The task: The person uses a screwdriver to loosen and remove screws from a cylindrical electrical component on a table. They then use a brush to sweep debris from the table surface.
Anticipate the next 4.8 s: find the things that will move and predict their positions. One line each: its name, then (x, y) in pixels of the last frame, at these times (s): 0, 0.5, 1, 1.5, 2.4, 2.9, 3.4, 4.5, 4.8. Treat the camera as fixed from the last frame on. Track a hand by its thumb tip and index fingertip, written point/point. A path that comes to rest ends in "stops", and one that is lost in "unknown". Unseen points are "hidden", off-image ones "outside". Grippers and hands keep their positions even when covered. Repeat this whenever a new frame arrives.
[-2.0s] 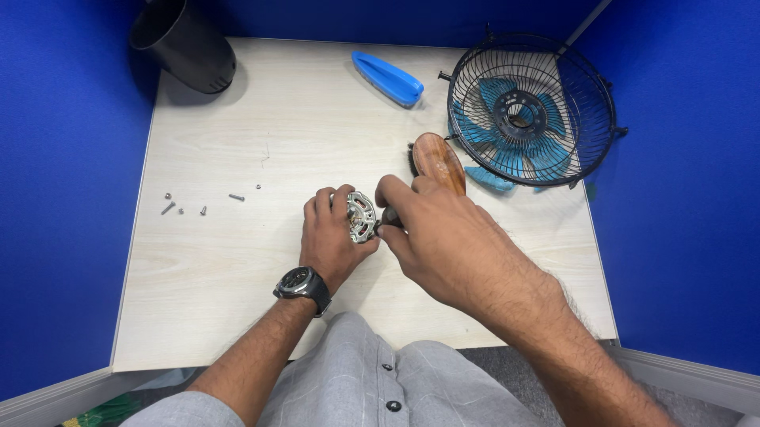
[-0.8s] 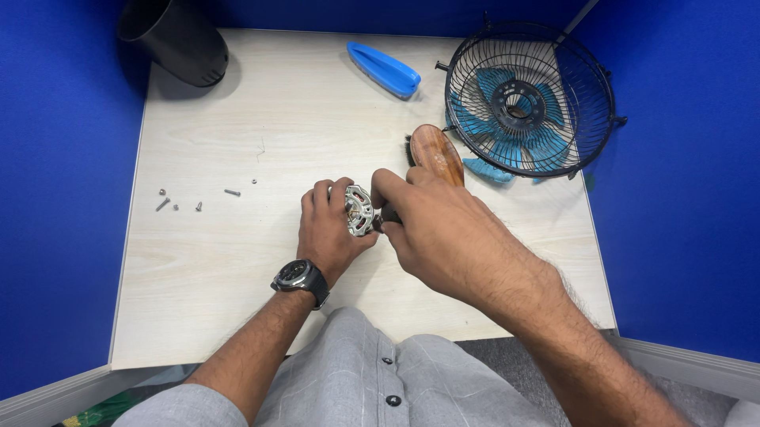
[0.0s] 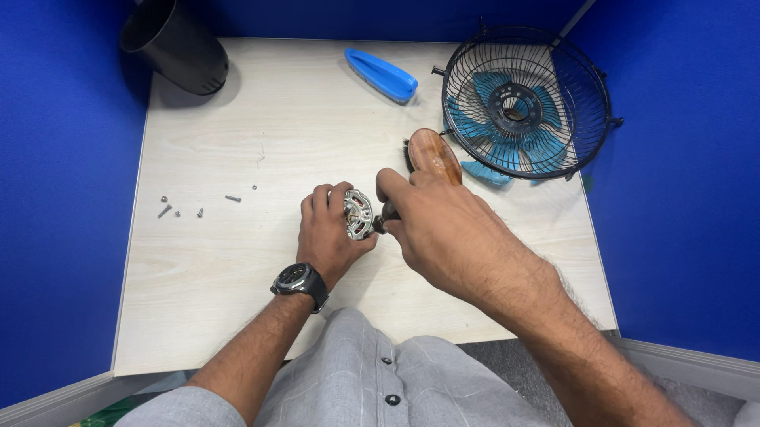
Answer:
black-handled screwdriver: (387, 215) (396, 196) (388, 214) (386, 201) (380, 214) (392, 196) (388, 212) (382, 215) (384, 222)
right hand: (387, 223)/(396, 211) (387, 202)/(424, 187) (395, 227)/(391, 203) (374, 202)/(398, 197) (389, 217)/(383, 206) (380, 200)/(413, 207) (385, 216)/(396, 197) (379, 219)/(389, 207) (411, 215)/(386, 212)

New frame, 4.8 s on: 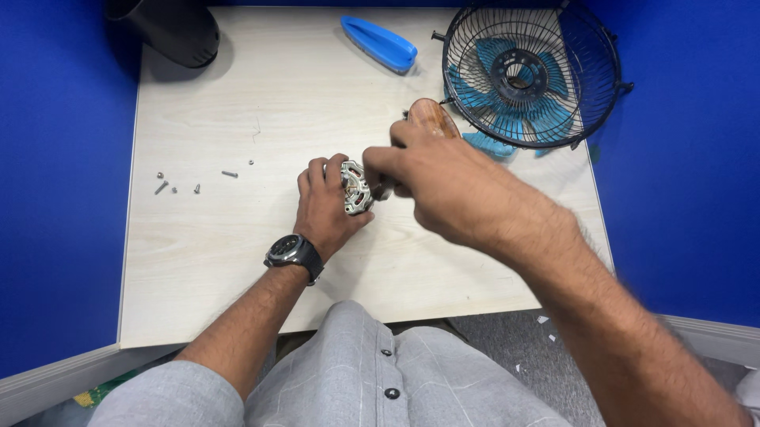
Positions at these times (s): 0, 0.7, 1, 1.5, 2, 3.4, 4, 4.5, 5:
cylindrical metal fan motor: (351, 187) (352, 187) (351, 187) (326, 175) (312, 156) (316, 155) (318, 154) (324, 158) (324, 158)
black-handled screwdriver: (382, 190) (381, 195) (378, 201) (460, 137) (423, 141) (424, 169) (434, 176) (435, 172) (436, 170)
left hand: (370, 219)/(344, 156) (368, 223)/(345, 157) (368, 224)/(344, 157) (352, 187)/(304, 154) (340, 172)/(288, 136) (339, 184)/(299, 126) (336, 182)/(294, 116) (317, 163)/(303, 143) (308, 153)/(297, 142)
right hand: (410, 182)/(385, 180) (380, 192)/(395, 173) (428, 185)/(397, 195) (503, 117)/(509, 102) (468, 157)/(451, 159) (433, 192)/(445, 204) (437, 186)/(443, 175) (433, 179)/(440, 169) (434, 179)/(439, 168)

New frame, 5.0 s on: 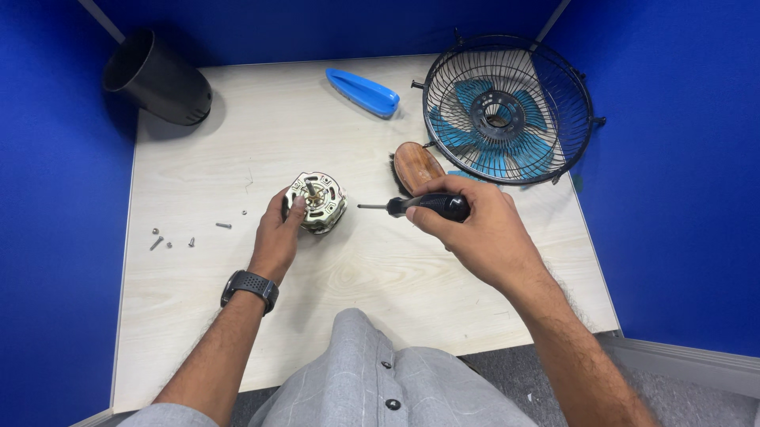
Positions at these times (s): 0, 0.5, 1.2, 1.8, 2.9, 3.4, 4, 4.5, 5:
black-handled screwdriver: (416, 206) (409, 215) (410, 198) (392, 185) (376, 188) (375, 185) (375, 183) (393, 176) (384, 192)
left hand: (302, 199)/(292, 189) (303, 195)/(296, 185) (329, 212)/(310, 173) (330, 223)/(296, 172) (337, 228)/(307, 173) (332, 232)/(308, 173) (333, 236)/(302, 179) stops
right hand: (413, 215)/(419, 204) (407, 223)/(416, 209) (414, 202)/(416, 191) (392, 190)/(399, 169) (370, 195)/(385, 184) (368, 191)/(382, 173) (366, 189)/(381, 173) (394, 173)/(406, 172) (384, 186)/(398, 188)

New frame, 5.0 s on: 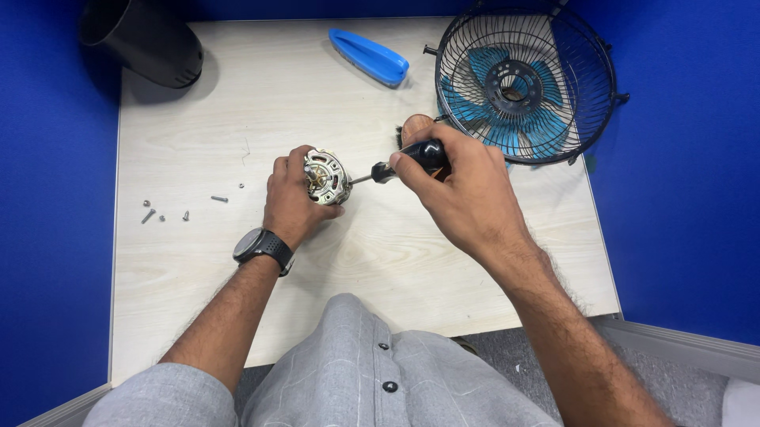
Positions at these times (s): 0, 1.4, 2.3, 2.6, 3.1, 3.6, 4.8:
black-handled screwdriver: (398, 166) (352, 157) (352, 150) (351, 150) (357, 177) (353, 172) (360, 176)
left hand: (342, 216)/(311, 150) (342, 211)/(319, 144) (348, 195)/(318, 149) (349, 197)/(322, 146) (350, 201)/(321, 148) stops
right hand: (399, 159)/(412, 163) (328, 160)/(364, 158) (322, 147)/(370, 154) (335, 157)/(360, 142) (363, 179)/(367, 165) (346, 173)/(357, 140) (367, 167)/(347, 184)

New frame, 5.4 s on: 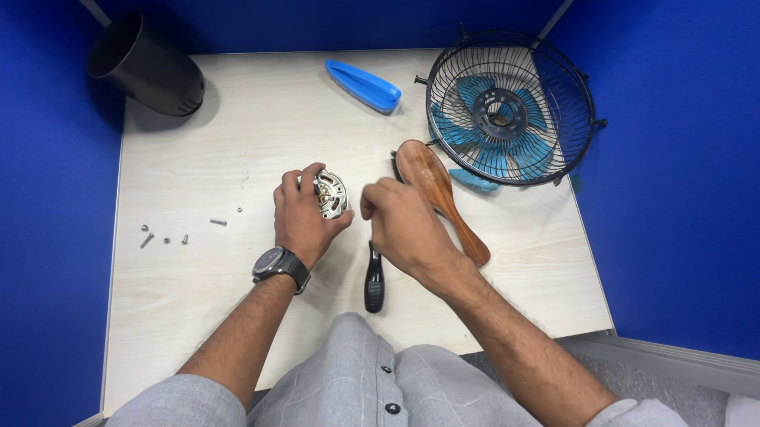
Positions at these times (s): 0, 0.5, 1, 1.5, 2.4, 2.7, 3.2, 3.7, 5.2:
black-handled screwdriver: (374, 263) (376, 244) (415, 188) (428, 160) (399, 157) (403, 164) (389, 181) (378, 185) (429, 201)
left hand: (349, 218)/(321, 167) (349, 220)/(322, 169) (345, 229)/(320, 168) (349, 230)/(319, 168) (349, 232)/(319, 167) (335, 237)/(301, 171) (330, 232)/(303, 178) (319, 228)/(292, 183) (319, 220)/(293, 189)
right hand: (380, 209)/(369, 214) (381, 296)/(371, 257) (421, 223)/(427, 181) (419, 169)/(437, 140) (393, 161)/(407, 133) (397, 168)/(410, 145) (385, 178)/(399, 156) (369, 192)/(381, 164) (411, 207)/(424, 186)

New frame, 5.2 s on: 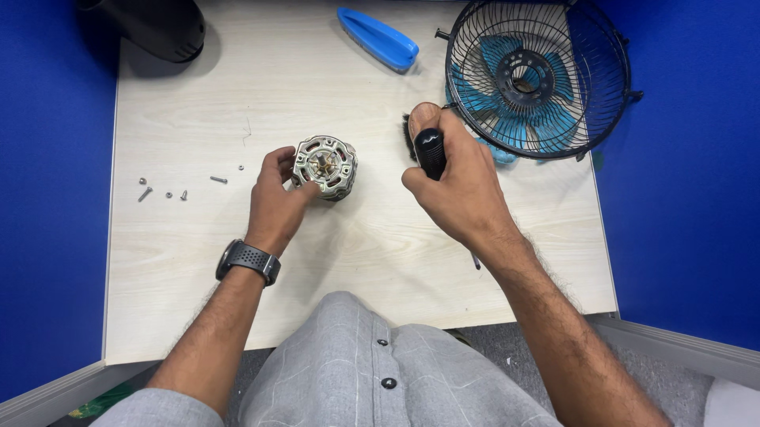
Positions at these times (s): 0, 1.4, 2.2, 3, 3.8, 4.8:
cylindrical metal fan motor: (324, 167) (376, 136) (395, 145) (408, 180) (392, 184) (391, 184)
black-handled screwdriver: (435, 168) (434, 222) hidden (528, 268) (489, 220) (485, 228)
left hand: (317, 182)/(291, 147) (355, 122)/(368, 116) (349, 129)/(369, 153) (379, 176)/(382, 170) (365, 190)/(363, 188) (363, 199)/(364, 181)
right hand: (415, 174)/(430, 152) (388, 141)/(391, 136) (376, 172)/(409, 117) (393, 206)/(423, 154) (381, 215)/(403, 162) (379, 220)/(405, 149)

